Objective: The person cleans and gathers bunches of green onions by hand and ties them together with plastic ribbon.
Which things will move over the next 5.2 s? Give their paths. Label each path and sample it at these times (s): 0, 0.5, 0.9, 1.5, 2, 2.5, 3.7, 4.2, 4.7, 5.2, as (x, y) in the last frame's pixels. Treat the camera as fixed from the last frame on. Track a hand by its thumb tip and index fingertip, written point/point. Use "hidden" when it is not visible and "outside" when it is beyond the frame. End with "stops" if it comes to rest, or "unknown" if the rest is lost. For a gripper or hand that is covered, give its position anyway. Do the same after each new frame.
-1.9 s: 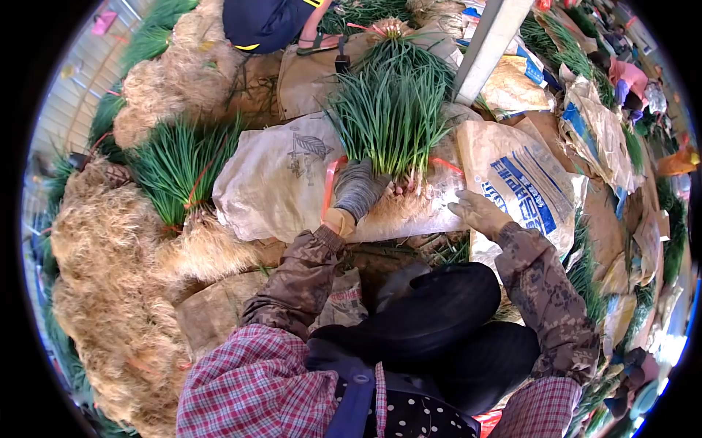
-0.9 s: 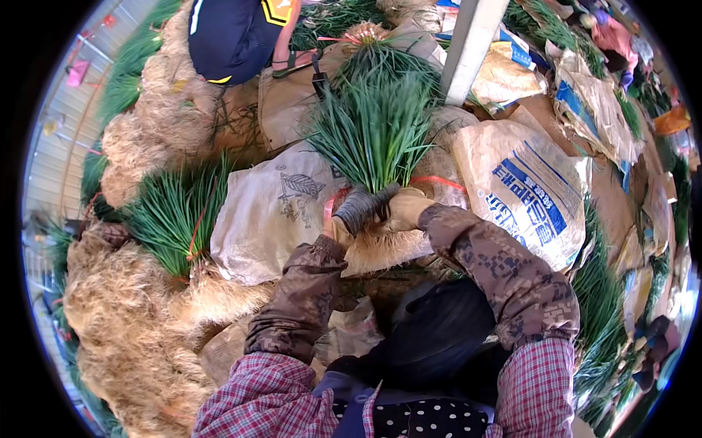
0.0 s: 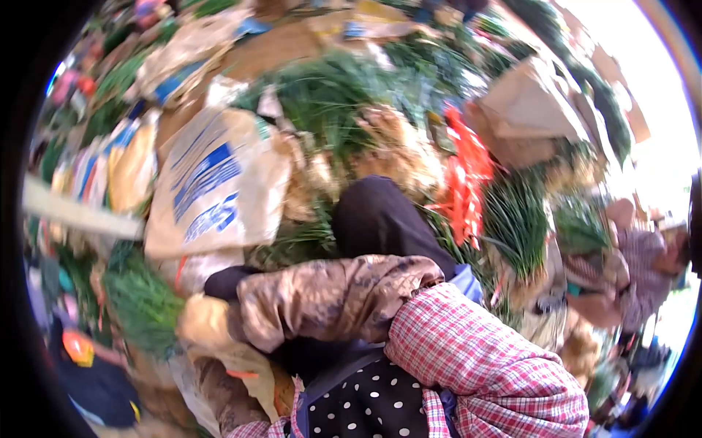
red plastic ribbon: hidden (508, 288) (508, 288) (508, 288) (508, 288) (503, 287) (510, 255) (494, 249) (504, 251) (514, 255)
left hand: (167, 304)/(162, 309) (200, 258)/(193, 255) (223, 210)/(216, 204) (337, 85)/(330, 72) (532, 227)/(533, 220) (511, 272)/(515, 272) (529, 252)/(527, 254) (506, 250)/(502, 248) (523, 252)/(519, 252) (520, 256)/(523, 251)
right hand: (191, 330)/(194, 327) (348, 316)/(346, 303) (432, 288)/(430, 266) (523, 270)/(529, 259) (536, 283)/(533, 281) (511, 275)/(508, 277) (533, 253)/(531, 253) (526, 259)/(523, 257) (521, 255)/(518, 256) (517, 259)/(517, 255)

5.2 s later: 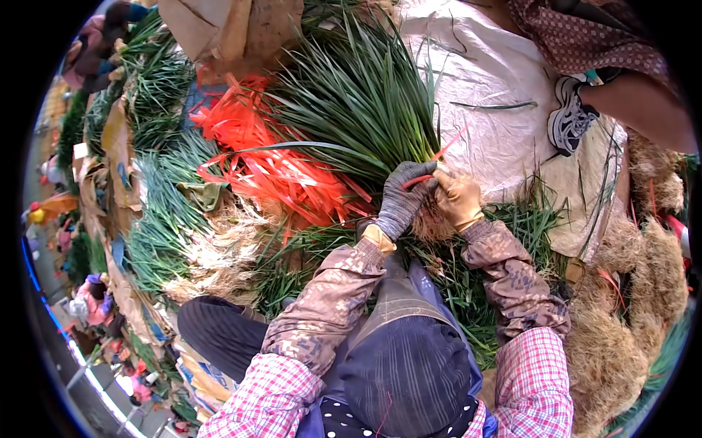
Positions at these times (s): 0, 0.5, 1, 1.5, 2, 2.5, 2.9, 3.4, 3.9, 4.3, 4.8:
bunch of green onions: (386, 129) (389, 131) (387, 133) (381, 130) (374, 127) (385, 132) (385, 128) (385, 132) (357, 131) (360, 125) (378, 131)
red plastic ribbon: (428, 175) (430, 169) (437, 169) (402, 180) (395, 156) (426, 179) (429, 178) (414, 183) (411, 183) stops
left hand: (432, 181)/(431, 164) (430, 176)/(432, 171) (439, 171)/(437, 178) (433, 192)/(430, 191) (415, 189)/(419, 183) (424, 190)/(416, 167) (425, 188)/(418, 167) (411, 180)/(410, 159) (413, 178)/(411, 160) (406, 178)/(410, 174) (410, 182)/(409, 172)
right hand: (434, 183)/(430, 174) (442, 137)/(428, 143) (413, 227)/(416, 219) (416, 250)/(411, 239) (394, 169)/(396, 161) (429, 189)/(429, 181) (432, 186)/(435, 183) (431, 178)/(424, 162) (419, 186)/(417, 177) (418, 184)/(417, 175) (412, 180)/(415, 181)

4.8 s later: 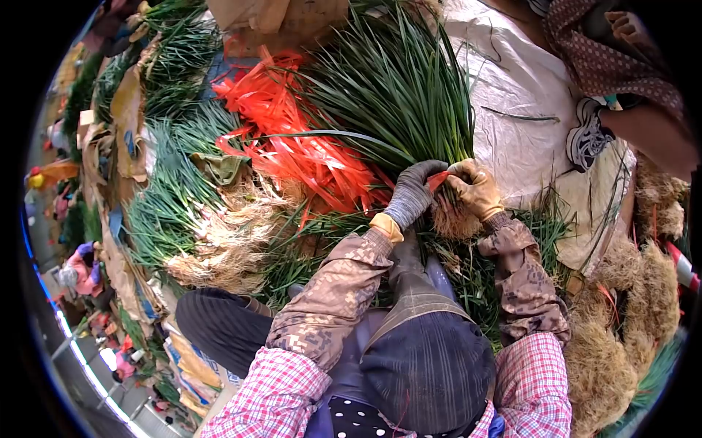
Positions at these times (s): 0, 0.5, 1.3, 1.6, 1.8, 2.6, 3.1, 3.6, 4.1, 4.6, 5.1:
bunch of green onions: (420, 123) (419, 123) (423, 124) (418, 119) (419, 122) (418, 119) (416, 122) (438, 125) (417, 120) (459, 141) (507, 128)
red plastic ribbon: (441, 177) (446, 174) (456, 178) (457, 180) (457, 180) (456, 174) (454, 181) (461, 191) (453, 185) (487, 222) (441, 154)
left hand: (443, 177)/(443, 167) (439, 178)/(435, 171) (414, 161)/(414, 162) (435, 199)/(439, 212) (454, 186)/(457, 205) (478, 184)/(488, 189) (465, 185)/(469, 189) outside (436, 205)/(418, 197) (477, 219)/(470, 198) (435, 165)/(446, 151)
right hand: (449, 174)/(449, 176) (446, 185)/(445, 165) (470, 182)/(462, 181) (467, 184)/(455, 189) (466, 189)/(456, 196) (476, 182)/(480, 184) (454, 220)/(461, 223) (463, 219)/(461, 194) (467, 215)/(467, 211) (446, 274)/(448, 266) (435, 170)/(432, 166)

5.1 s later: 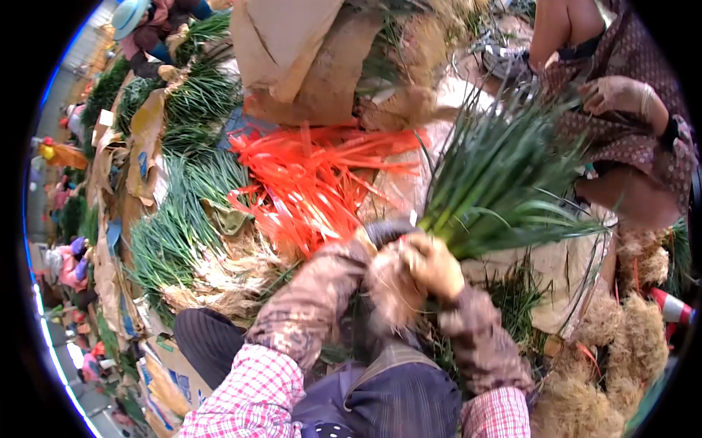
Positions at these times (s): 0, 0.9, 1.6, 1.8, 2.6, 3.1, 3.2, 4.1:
bunch of green onions: (472, 214) (451, 191) (451, 200) (451, 202) (450, 198) (448, 195) (449, 192) (446, 198)
red plastic ribbon: (412, 237) hidden (407, 251) (407, 255) (410, 247) (407, 240) (405, 238) (408, 251)
left hand: (409, 244)/(420, 233) (399, 227)/(389, 204) (403, 247)/(398, 214) (403, 238)/(401, 214) (402, 251)/(392, 209) (403, 244)/(394, 214) (408, 244)/(398, 213) (410, 241)/(414, 243)
right hand: (405, 250)/(405, 246) (401, 234)/(405, 239) (408, 291)/(405, 296) (412, 302)/(409, 307) (413, 282)/(408, 286) (418, 302)/(411, 303) (418, 314)/(412, 315) (426, 311)/(420, 314)

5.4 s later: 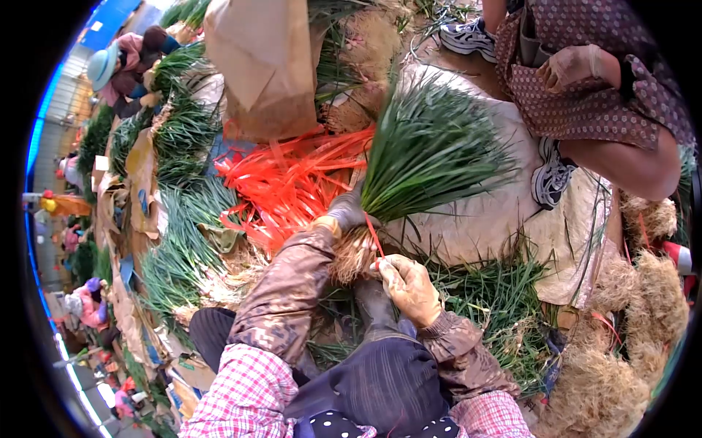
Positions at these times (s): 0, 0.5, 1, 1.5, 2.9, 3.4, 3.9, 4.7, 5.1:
bunch of green onions: (406, 181) (402, 189) (396, 186) (399, 186) (401, 188) (393, 173) (401, 160) (387, 189) (404, 201)
red plastic ribbon: (370, 224) (370, 238) (362, 242) (370, 243) (374, 241) (386, 253) (423, 183) (395, 227) (421, 244)
left hand: (376, 225)/(361, 175) (364, 234)/(355, 211) (371, 243)/(344, 203) (376, 240)/(348, 206) (381, 243)/(360, 209) (405, 259)/(404, 227) (404, 196)/(439, 185) (385, 237)/(415, 236) (402, 255)/(428, 260)
right hand: (381, 267)/(378, 266) (372, 261)/(367, 261) (388, 292)/(385, 298) (420, 315)/(411, 313) (434, 268)/(427, 263) (401, 240)/(433, 197) (512, 290)/(541, 250) (430, 230)/(431, 211) (455, 250)/(460, 233)

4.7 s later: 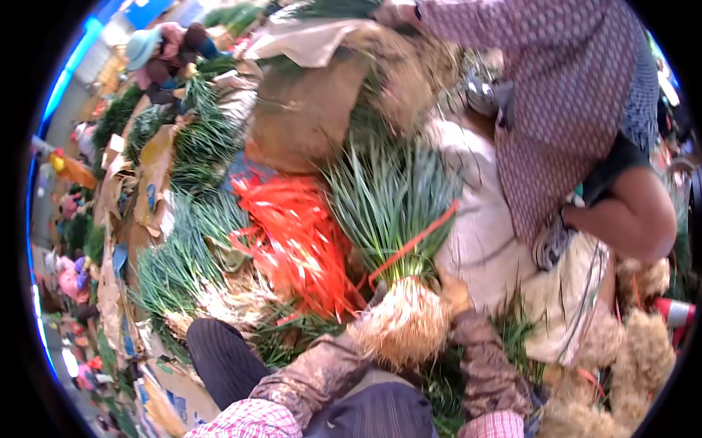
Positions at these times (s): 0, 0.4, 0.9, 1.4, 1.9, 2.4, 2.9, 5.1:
bunch of green onions: (400, 241) (415, 254) (499, 232) (489, 239) (480, 247) (453, 301) (410, 364) hidden
red plastic ribbon: (404, 278) (426, 297) (496, 288) (479, 285) hidden hidden hidden hidden
left hand: (398, 288)/(424, 290) (410, 306)/(432, 312) (482, 312)/(476, 286) (355, 312)/(353, 294) (145, 428)/(135, 413) outside outside (187, 383)/(194, 381)
right hand: (434, 284)/(437, 266) (457, 306)/(462, 290) (511, 270)/(507, 262) (490, 272)/(519, 259) (483, 279)/(515, 265) (518, 322)/(541, 294) (477, 417)/(491, 399) (243, 369)/(249, 365)

